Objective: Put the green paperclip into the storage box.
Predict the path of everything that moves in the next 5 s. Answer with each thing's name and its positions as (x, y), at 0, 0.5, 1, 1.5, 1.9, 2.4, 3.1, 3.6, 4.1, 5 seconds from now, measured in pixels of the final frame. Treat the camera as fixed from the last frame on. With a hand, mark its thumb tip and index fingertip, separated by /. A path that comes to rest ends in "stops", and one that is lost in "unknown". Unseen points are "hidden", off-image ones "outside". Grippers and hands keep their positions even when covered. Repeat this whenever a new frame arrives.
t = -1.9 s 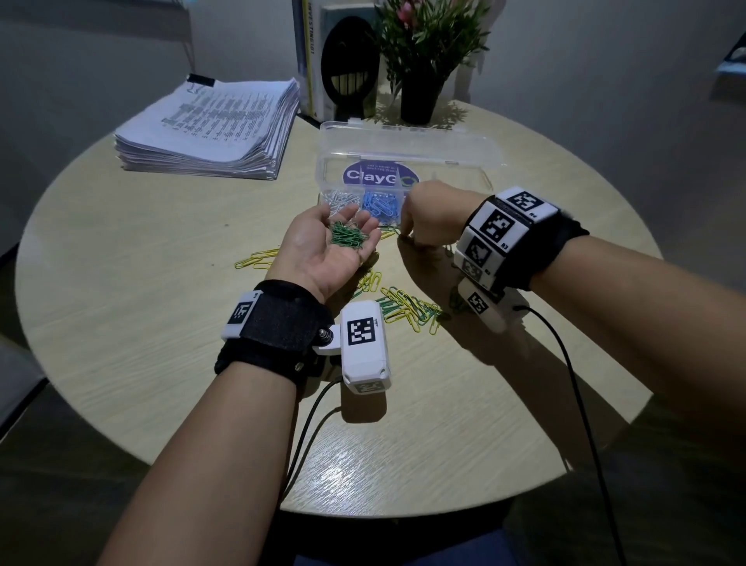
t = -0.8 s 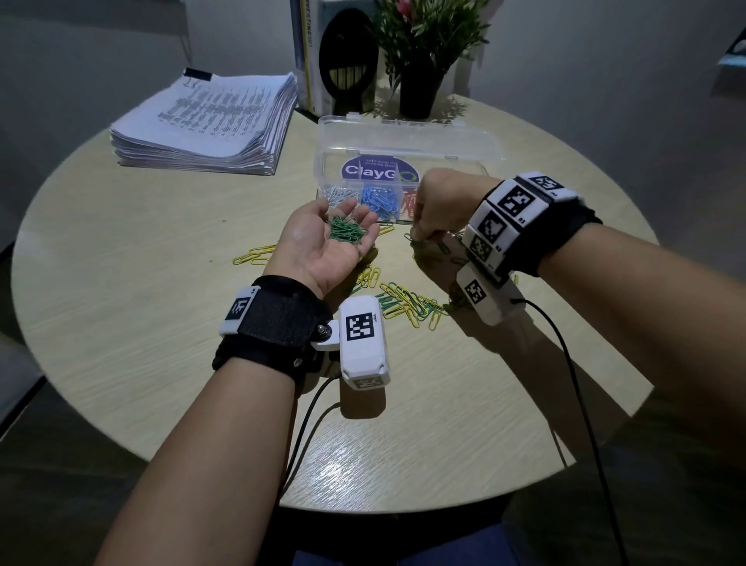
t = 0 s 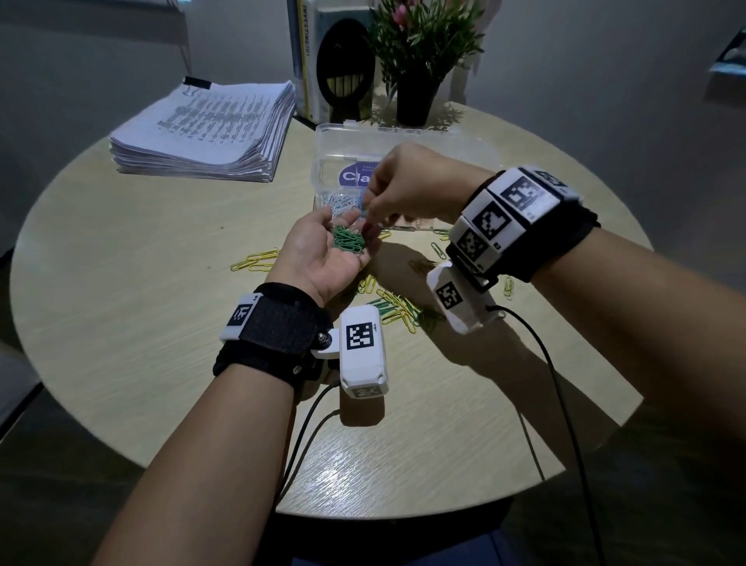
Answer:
bunch of green paperclips: (349, 239) (345, 236) (341, 234) (342, 234) (342, 233) (354, 239) (360, 241) (357, 240) (365, 242) (363, 240)
left hand: (334, 210)/(363, 209) (336, 217)/(357, 207) (335, 215)/(354, 204) (333, 213)/(356, 203) (334, 214)/(358, 205) (338, 215)/(372, 211) (352, 214)/(376, 208) (350, 215)/(371, 207) (363, 217)/(381, 209) (355, 215)/(379, 209)
right hand: (365, 216)/(370, 214) (411, 231)/(410, 233) (405, 230)/(394, 232) (406, 232)/(414, 232) (410, 236)/(415, 239) (358, 220)/(353, 215) (435, 249)/(446, 242) (441, 254)/(442, 241) (491, 232)/(486, 233) (466, 252)/(483, 251)

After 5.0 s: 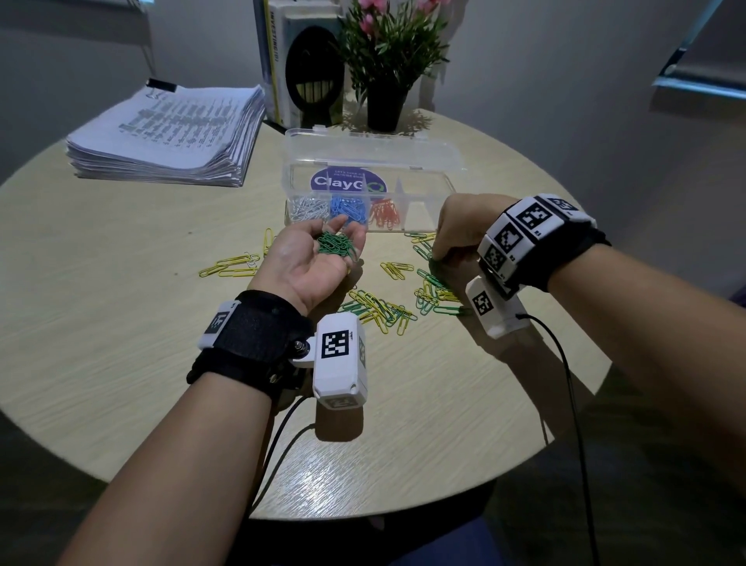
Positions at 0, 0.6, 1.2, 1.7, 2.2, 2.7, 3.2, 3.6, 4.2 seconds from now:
bunch of green paperclips: (335, 244) (335, 246) (340, 248) (344, 246) (397, 173) (410, 198) (420, 219) stops
left hand: (326, 219)/(349, 213) (326, 221)/(349, 216) (336, 224)/(360, 219) (348, 216)/(356, 217) (397, 163)/(407, 147) (436, 155)/(421, 165) (404, 112)/(415, 126) (346, 173)/(354, 175) (342, 192)/(350, 196)
right hand: (435, 254)/(451, 252) (428, 254)/(436, 249) (340, 231)/(339, 219) (453, 172)/(440, 164) (480, 204)/(463, 208) (477, 202)/(462, 207) (477, 208)/(470, 207) (450, 230)/(455, 235) (423, 243)/(416, 243)

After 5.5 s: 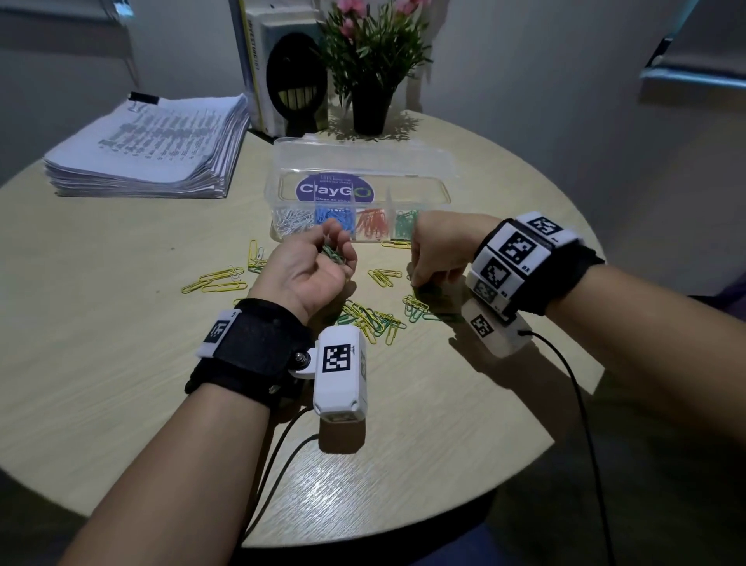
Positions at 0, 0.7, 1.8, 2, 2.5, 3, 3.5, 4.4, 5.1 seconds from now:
bunch of green paperclips: (333, 253) (346, 259) (359, 263) (359, 262) (356, 259) (355, 259) (354, 262) (346, 259) (345, 259)
large green paperclip: (438, 317) (438, 317) (438, 317) (438, 317) (446, 316) (427, 288) hidden hidden hidden
left hand: (329, 227)/(337, 220) (342, 230)/(359, 228) (358, 243)/(372, 230) (358, 243)/(373, 232) (357, 236)/(372, 231) (353, 235)/(367, 231) (353, 235)/(371, 233) (334, 235)/(357, 229) (329, 232)/(355, 230)
right hand: (410, 282)/(420, 271) (422, 279)/(424, 269) (440, 299)/(430, 301) (444, 285)/(429, 285) (437, 313)/(439, 306) (433, 289)/(422, 287) (420, 271)/(421, 272) (398, 294)/(401, 288) (431, 282)/(417, 287)

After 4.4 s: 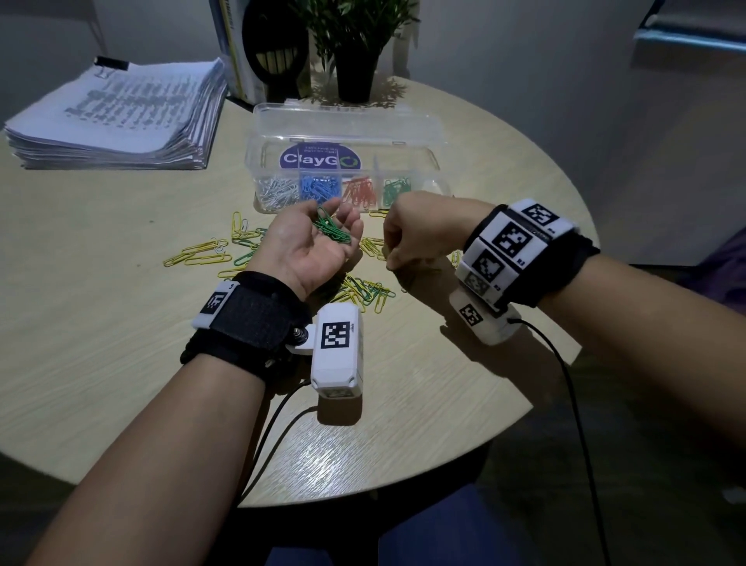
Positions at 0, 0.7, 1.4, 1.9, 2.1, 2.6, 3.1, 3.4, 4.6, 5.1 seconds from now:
left hand: (319, 203)/(343, 196) (315, 201)/(341, 197) (314, 199)/(341, 195) (315, 198)/(341, 195) (325, 198)/(350, 196) (305, 196)/(332, 194) (305, 196)/(331, 194) (304, 195)/(331, 195) (303, 193)/(329, 193) (315, 196)/(341, 197)
right hand: (386, 262)/(390, 257) (420, 250)/(406, 255) (407, 280)/(394, 267) (393, 261)/(394, 259) (355, 221)/(350, 214) (367, 286)/(375, 280) (385, 246)/(385, 254) (376, 253)/(366, 246) (376, 275)/(384, 268) (346, 206)/(338, 194)

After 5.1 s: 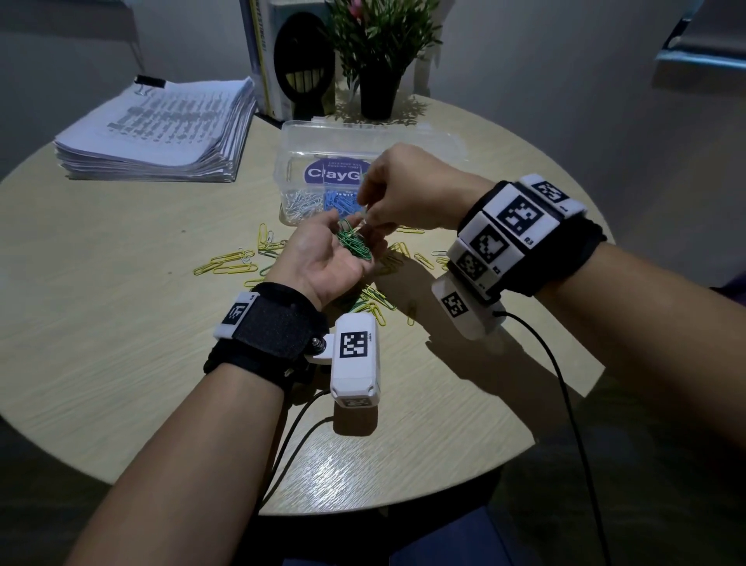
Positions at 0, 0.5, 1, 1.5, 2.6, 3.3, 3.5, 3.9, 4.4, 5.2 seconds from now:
bunch of green paperclips: (353, 242) (322, 229) (314, 237) (314, 237) (309, 237) (309, 238) (310, 237) (313, 236) (303, 235) (305, 236)
left hand: (340, 211)/(366, 212) (305, 201)/(332, 200) (294, 209)/(322, 208) (293, 210)/(323, 207) (290, 211)/(320, 208) (291, 210)/(319, 209) (291, 209)/(321, 207) (294, 210)/(320, 207) (282, 211)/(311, 205) (282, 209)/(313, 207)
right hand: (370, 221)/(362, 209) (379, 276)/(384, 275) (381, 261)/(387, 268) (382, 292)/(388, 281) (364, 281)/(366, 271) (368, 278)/(373, 272) (367, 278)/(365, 274) (323, 216)/(328, 209) (353, 276)/(356, 268) (360, 288)/(368, 280)

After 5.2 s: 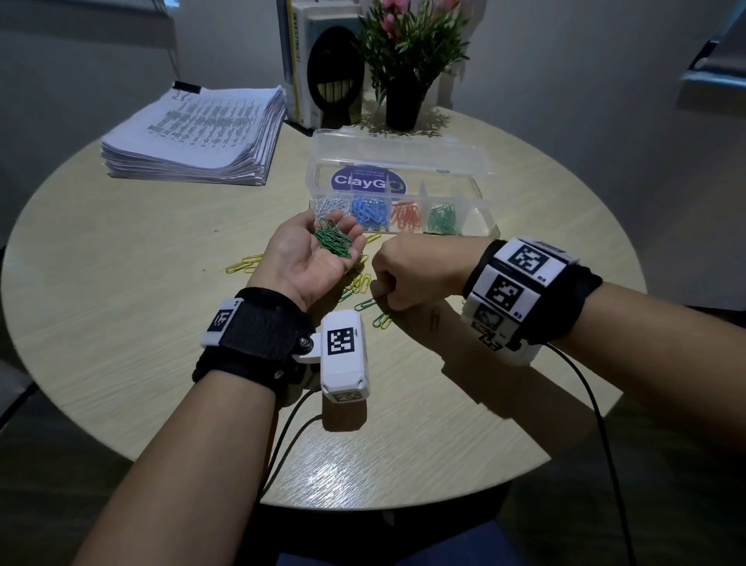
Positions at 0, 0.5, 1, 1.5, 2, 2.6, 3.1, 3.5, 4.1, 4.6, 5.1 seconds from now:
bunch of green paperclips: (333, 240) (329, 237) (335, 240) (330, 239) (319, 235) (314, 233) (300, 225) (291, 222) (301, 232) (289, 229) (287, 229)
left hand: (312, 214)/(344, 212) (315, 212)/(341, 211) (329, 217)/(344, 210) (321, 215)/(340, 209) (301, 213)/(328, 207) (295, 212)/(323, 205) (281, 202)/(309, 197) (273, 199)/(300, 194) (284, 208)/(310, 204) (271, 208)/(298, 200) (267, 207)/(294, 200)
right hand: (385, 293)/(392, 285) (369, 301)/(360, 294) (360, 249)/(361, 248) (385, 307)/(380, 302) (374, 308)/(375, 302) (384, 312)/(378, 309) (353, 283)/(342, 278) (338, 293)/(335, 291) (300, 198)/(303, 194) (347, 244)/(360, 240) (349, 244)/(353, 237)

